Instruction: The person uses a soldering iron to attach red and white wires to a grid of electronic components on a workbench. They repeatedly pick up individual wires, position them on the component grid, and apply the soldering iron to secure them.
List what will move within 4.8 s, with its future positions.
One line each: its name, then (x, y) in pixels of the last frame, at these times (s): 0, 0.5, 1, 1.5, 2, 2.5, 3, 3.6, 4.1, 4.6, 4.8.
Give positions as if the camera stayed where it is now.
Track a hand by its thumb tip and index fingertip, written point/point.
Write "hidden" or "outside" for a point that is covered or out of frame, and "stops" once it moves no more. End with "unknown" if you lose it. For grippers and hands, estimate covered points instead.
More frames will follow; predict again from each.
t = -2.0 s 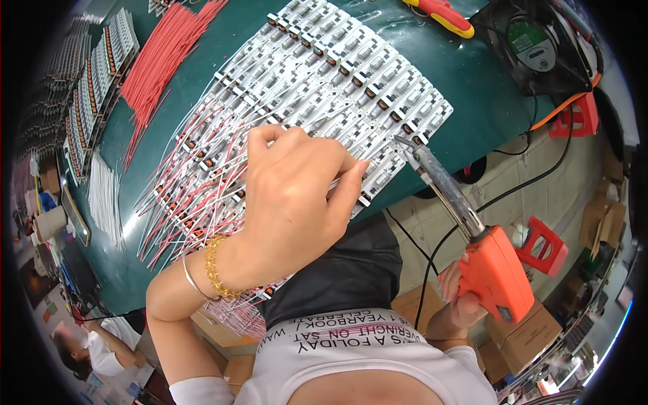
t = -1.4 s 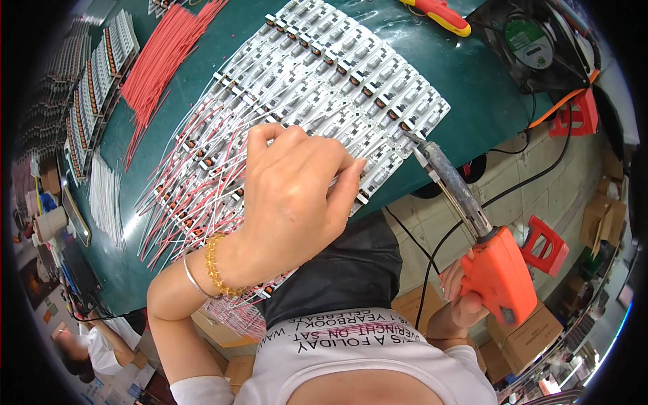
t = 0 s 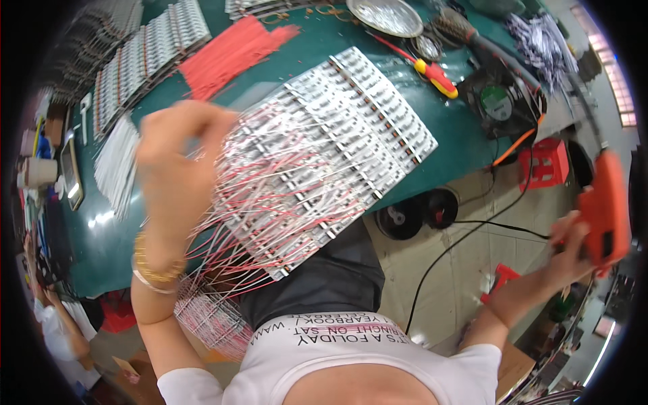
orange soldering gun: (605, 202) (560, 170) (501, 142) (441, 118) (437, 131) (446, 131) (449, 135) (451, 146) (453, 142) (460, 157) (451, 159)
small bunch of red wires: hidden hidden hidden (303, 72) (302, 82) (302, 82) (305, 84) (315, 84) (318, 82) (321, 88) (322, 88)
left hand: (226, 125)/(221, 125) (174, 118)/(168, 107) (256, 45)/(246, 47) (310, 74)/(299, 79) (315, 82)/(302, 85) (314, 81)/(302, 83) (313, 85)/(306, 83) (316, 88)/(310, 86) (316, 87)/(308, 87) (319, 94)/(313, 92) (323, 96)/(315, 96)

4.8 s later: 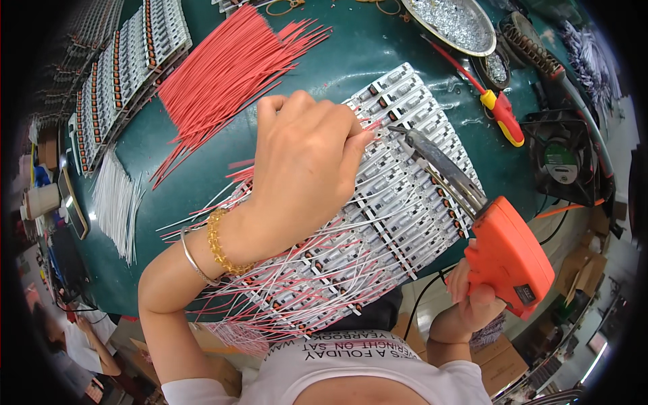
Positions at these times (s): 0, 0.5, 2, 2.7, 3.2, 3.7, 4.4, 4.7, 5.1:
orange soldering gun: (501, 235) (494, 235) (499, 255) (491, 258) (494, 269) (495, 272) (490, 274) (483, 267) (489, 268)
small bunch of red wires: (364, 128) (366, 127) (376, 143) (373, 164) (375, 162) (398, 171) (395, 171) stops
left hand: (364, 138)/(353, 141) (362, 136)/(352, 143) (373, 149)/(360, 157) (375, 163)/(371, 163) (375, 163)/(371, 163) (392, 176)/(381, 181) stops
right hand: (487, 293)/(479, 234) (468, 291)/(473, 248) (478, 308)/(481, 249) (465, 310)/(469, 265) (471, 318)/(464, 278) (474, 322)/(474, 259) (463, 323)/(451, 292) (458, 316)/(447, 282) (462, 315)/(476, 259)

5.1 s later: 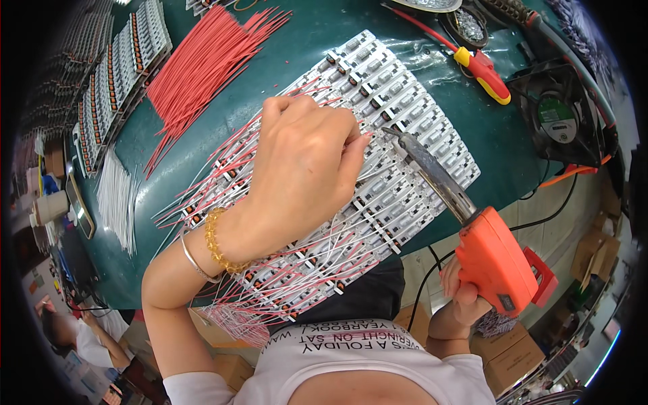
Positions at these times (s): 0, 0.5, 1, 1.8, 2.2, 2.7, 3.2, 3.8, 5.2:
orange soldering gun: (489, 243) (504, 250) (496, 253) (496, 261) (499, 259) (490, 261) (496, 263) (530, 258) (490, 272)
small bunch of red wires: (362, 136) (365, 136) (371, 148) (382, 146) (383, 145) (389, 160) (389, 161) hidden hidden
left hand: (362, 140)/(349, 147) (353, 148)/(351, 136) (357, 151)/(361, 151) (368, 153)/(367, 151) (363, 152)/(363, 150) (374, 167)/(371, 168) (371, 166)/(369, 170) (211, 70)/(206, 66) (364, 201)/(356, 209)
right hand: (460, 297)/(476, 234) (479, 303)/(471, 237) (473, 307)/(469, 241) (467, 313)/(455, 281) (472, 312)/(473, 242) (459, 313)/(457, 273) (466, 317)/(473, 254) (501, 304)/(504, 243) (468, 316)/(460, 294)

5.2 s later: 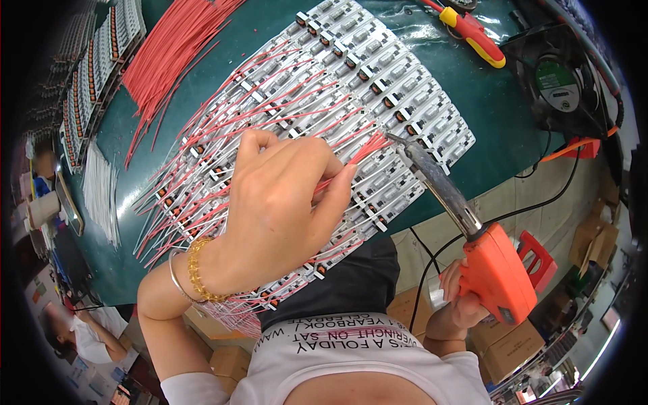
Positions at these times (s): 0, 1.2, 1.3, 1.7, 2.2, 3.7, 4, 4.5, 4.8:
orange soldering gun: (491, 254) (520, 262) (519, 262) (495, 265) (498, 266) (505, 272) (512, 275) (504, 281) (500, 278)
small bunch of red wires: (349, 164) (299, 175) (336, 179) (352, 167) (354, 165) (368, 184) (249, 193) (378, 192) (379, 194)
left hand: (343, 174)/(334, 182) (275, 182)/(268, 179) (328, 186)/(319, 185) (345, 176)/(341, 183) (346, 174)/(339, 182) (348, 192)/(347, 198) (236, 200)/(229, 198) (366, 194)/(362, 206) (369, 194)/(365, 207)
right hand: (468, 303)/(458, 278) (491, 317)/(487, 246) (490, 319)/(484, 244) (471, 321)/(468, 258) (465, 314)/(467, 278) (475, 327)/(474, 257) (482, 323)/(481, 256) (478, 329)/(477, 266) (474, 325)/(466, 293)

